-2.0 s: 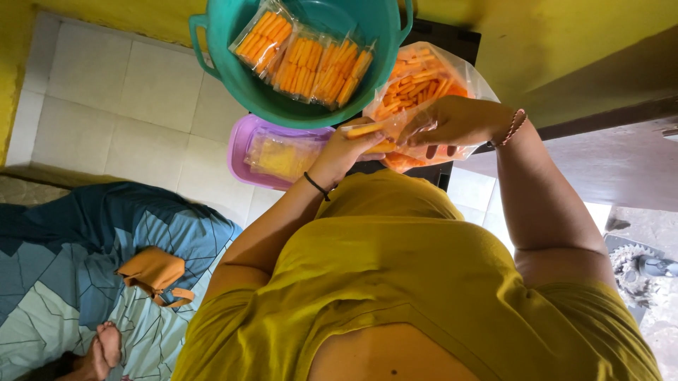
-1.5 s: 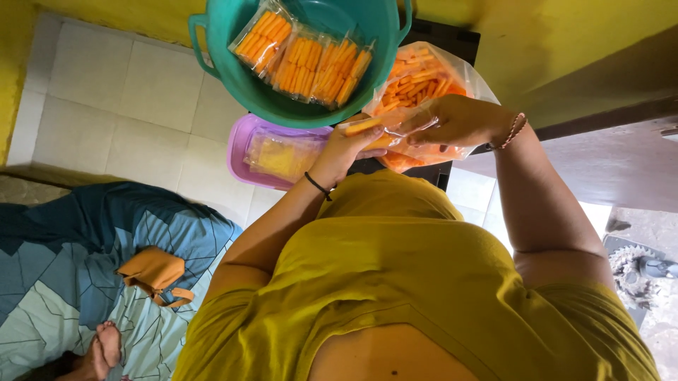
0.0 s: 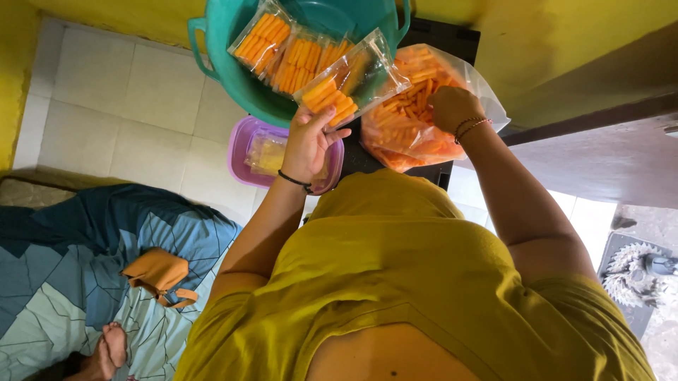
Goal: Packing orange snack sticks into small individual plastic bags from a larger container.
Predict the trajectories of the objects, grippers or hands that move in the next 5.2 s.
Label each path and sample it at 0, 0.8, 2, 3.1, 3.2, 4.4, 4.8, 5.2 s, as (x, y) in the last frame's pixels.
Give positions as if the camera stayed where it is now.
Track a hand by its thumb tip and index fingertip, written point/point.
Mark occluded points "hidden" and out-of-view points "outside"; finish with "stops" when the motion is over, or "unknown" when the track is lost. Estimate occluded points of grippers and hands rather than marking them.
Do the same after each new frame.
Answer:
small clear plastic bag of snack sticks: (352, 83) (360, 93) (383, 102) (372, 100) (372, 101) (373, 119) (351, 109) (345, 106)
orange snack stick: hidden (431, 77) (389, 109) (374, 110) (372, 111) hidden hidden hidden
left hand: (333, 105)/(330, 96) (343, 114)/(338, 99) (365, 117)/(362, 101) (356, 113)/(347, 94) (354, 115)/(347, 96) (360, 121)/(356, 110) (343, 116)/(346, 110) (329, 111)/(335, 106)
right hand: (432, 111)/(436, 108) (454, 70)/(454, 68) (432, 100)/(426, 98) (428, 92)/(414, 106) (435, 89)/(414, 109) (393, 136)/(377, 124) (441, 80)/(428, 93) (431, 89)/(435, 102)

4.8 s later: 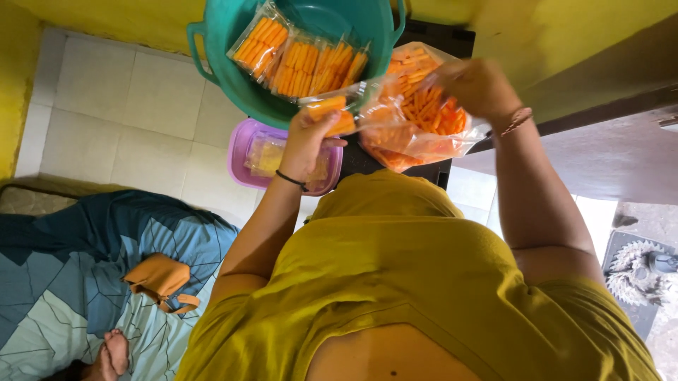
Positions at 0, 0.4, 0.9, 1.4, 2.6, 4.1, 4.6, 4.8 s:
small clear plastic bag of snack sticks: (347, 108) (341, 105) (342, 100) (352, 102) (384, 115) (392, 118) stops
orange snack stick: hidden hidden hidden (413, 88) (391, 115) (394, 123) (386, 120) (388, 117)
left hand: (339, 115)/(342, 109) (325, 110)/(331, 106) (326, 107)/(331, 103) (338, 113)/(323, 126) (369, 115)/(365, 103) (382, 126)/(379, 113) (368, 107)/(371, 107) (368, 104)/(370, 104)
right hand: (435, 78)/(423, 90) (427, 88)/(431, 101) (424, 88)/(413, 82) (427, 81)/(431, 79) (414, 112)/(416, 110) (422, 123)/(419, 122) (417, 125)/(412, 115) (417, 126)/(408, 115)

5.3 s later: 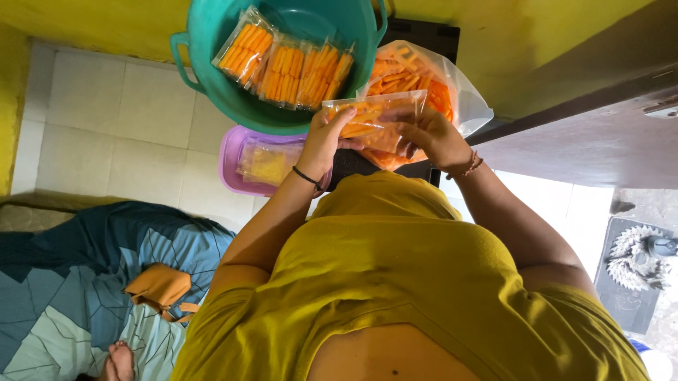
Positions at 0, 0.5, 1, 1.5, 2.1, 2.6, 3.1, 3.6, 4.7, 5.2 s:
small clear plastic bag of snack sticks: (375, 117) (371, 122) (322, 92) (328, 98) (346, 104) (354, 112) (363, 121) (355, 126) (373, 131) (326, 105)
orange snack stick: hidden hidden hidden hidden (399, 91) (380, 107) (379, 121) (364, 125) hidden hidden
left hand: (354, 107)/(352, 107) (350, 118)/(352, 119) (293, 100)/(310, 96) (316, 110)/(322, 109) (335, 115)/(337, 110) (345, 121)/(339, 110) (354, 127)/(350, 115) (349, 135)/(345, 120) (369, 139)/(364, 121) (319, 123)/(327, 117)
right hand: (398, 126)/(385, 116) (387, 133)/(371, 128) (408, 77)/(403, 73) (419, 87)/(413, 81) (409, 92)/(409, 86) (408, 106)/(404, 101) (405, 121)/(394, 115) (382, 123)/(388, 131) (387, 135)/(376, 133) (432, 72)/(420, 73)

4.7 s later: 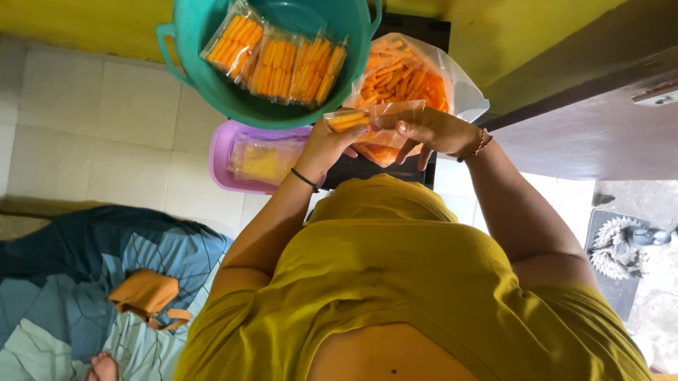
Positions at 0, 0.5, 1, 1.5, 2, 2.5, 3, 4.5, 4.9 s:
small clear plastic bag of snack sticks: (374, 120) (324, 95) (337, 93) (352, 96) (349, 101) (365, 105) (362, 111) (354, 97) (331, 95)
orange snack stick: hidden hidden hidden hidden (415, 75) (381, 110) (373, 117) hidden hidden
left hand: (370, 129)/(363, 111) (317, 113)/(325, 108) (332, 116)/(333, 108) (345, 114)/(346, 111) (339, 114)/(329, 104) (351, 121)/(340, 108) (359, 127)/(347, 114) (349, 109)/(347, 105) (315, 105)/(312, 99)
right hand: (391, 121)/(377, 122) (433, 58)/(421, 60) (418, 76)/(403, 54) (406, 74)/(403, 82) (435, 73)/(423, 61) (410, 104)/(397, 97) (389, 109)/(380, 104) (441, 74)/(427, 75) (403, 86)/(398, 88)

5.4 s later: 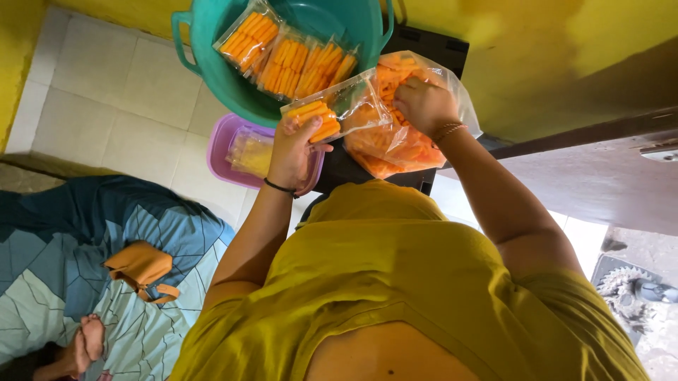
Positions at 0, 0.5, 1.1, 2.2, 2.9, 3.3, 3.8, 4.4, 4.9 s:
small clear plastic bag of snack sticks: (335, 109) (343, 114) (355, 118) (365, 125) (367, 134) (364, 140) (358, 136) (310, 118) (312, 123)
orange snack stick: hidden (410, 96) (389, 110) (374, 123) (347, 125) hidden hidden hidden hidden
left hand: (318, 119)/(314, 109) (331, 122)/(333, 115) (343, 126)/(335, 112) (367, 137)/(353, 118) (359, 131)/(348, 111) (342, 122)/(340, 120) (338, 120)/(340, 119) (309, 127)/(303, 108) (299, 131)/(296, 116)
right hand: (391, 101)/(399, 97) (429, 95)/(426, 91) (410, 118)/(409, 106) (409, 126)/(395, 120) (398, 139)/(382, 130) (390, 155)/(369, 138) (377, 158)/(359, 129) (414, 103)/(408, 106) (422, 112)/(425, 115)

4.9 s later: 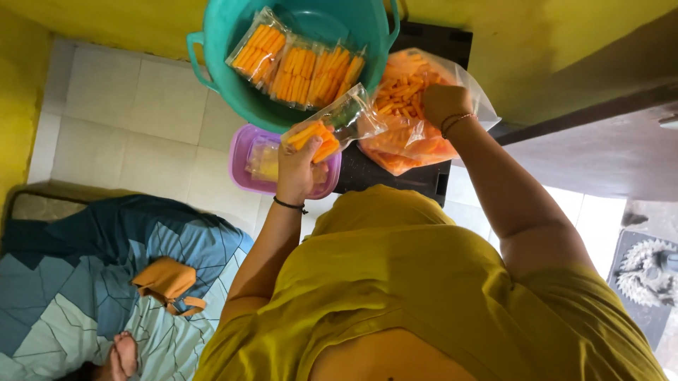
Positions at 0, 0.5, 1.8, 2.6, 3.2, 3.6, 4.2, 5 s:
small clear plastic bag of snack sticks: (332, 126) (340, 112) (368, 131) (392, 115) (386, 115) (390, 113) (375, 122) (395, 105)
orange snack stick: hidden (429, 98) (394, 147) hidden hidden hidden hidden hidden
left hand: (320, 135)/(316, 121) (329, 121)/(326, 104) (360, 134)/(355, 117) (357, 190)/(363, 176) (455, 303)/(463, 289) outside/(595, 346) (552, 338)/(543, 299) (421, 269)/(422, 271)
right hand: (432, 104)/(436, 107) (433, 100)/(431, 87) (402, 152)/(385, 140) (416, 131)/(411, 128) (412, 130)/(403, 122) (415, 128)/(406, 121) (397, 135)/(390, 130) (418, 119)/(410, 114)

